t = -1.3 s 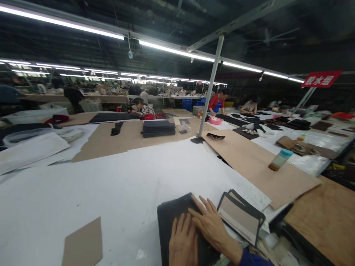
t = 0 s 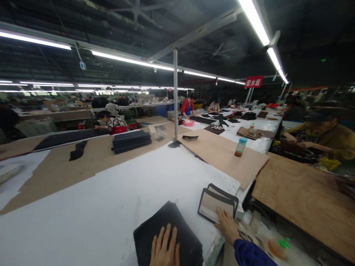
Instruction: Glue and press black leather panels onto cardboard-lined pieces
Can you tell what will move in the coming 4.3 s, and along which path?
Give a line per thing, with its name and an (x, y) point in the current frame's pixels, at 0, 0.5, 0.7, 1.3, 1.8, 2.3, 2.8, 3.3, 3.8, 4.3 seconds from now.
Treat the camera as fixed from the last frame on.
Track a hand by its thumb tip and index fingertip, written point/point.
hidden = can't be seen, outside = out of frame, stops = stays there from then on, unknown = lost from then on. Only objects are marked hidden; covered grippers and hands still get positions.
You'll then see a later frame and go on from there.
black leather panel with cardboard lining: (215, 207) (223, 197) (225, 188) (179, 229) (168, 245) stops
left hand: (170, 240)/(176, 227) (170, 244)/(175, 225) (170, 244)/(174, 228) (134, 247)/(121, 237) (145, 243)/(128, 236) (168, 250)/(171, 232) (166, 252)/(171, 237) (168, 254)/(170, 236) (169, 254)/(170, 236) (166, 253)/(170, 236)
right hand: (220, 224)/(216, 208) (223, 206)/(219, 201) (234, 189)/(233, 184) (196, 208)/(191, 202) (183, 221)/(181, 216) (193, 225)/(188, 211) (176, 238)/(170, 221) (164, 232)/(160, 219) (159, 228)/(156, 214) (189, 252)/(185, 230)

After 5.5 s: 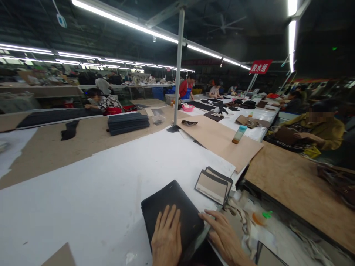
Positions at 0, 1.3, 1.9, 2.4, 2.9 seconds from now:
right hand: (209, 230)/(202, 214) (217, 225)/(208, 213) (214, 213)/(212, 205) (202, 213)/(200, 203) (208, 203)/(205, 199)

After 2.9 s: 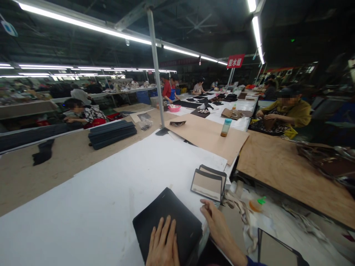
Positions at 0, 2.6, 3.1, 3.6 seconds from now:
black leather panel with cardboard lining: (207, 185) (207, 185) (208, 170) (178, 191)
right hand: (202, 206)/(200, 203) (212, 199)/(211, 186) (215, 169)/(212, 167) (193, 173)/(187, 177)

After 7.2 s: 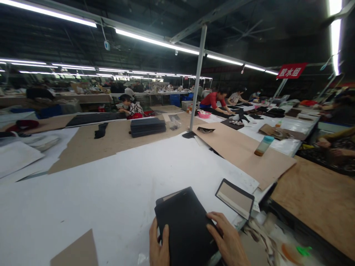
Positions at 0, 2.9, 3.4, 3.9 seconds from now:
black leather panel with cardboard lining: (235, 198) hidden (211, 210) (189, 231)
left hand: (161, 223)/(157, 217) (181, 217)/(181, 208) (152, 224)/(151, 215) (168, 226)/(155, 219)

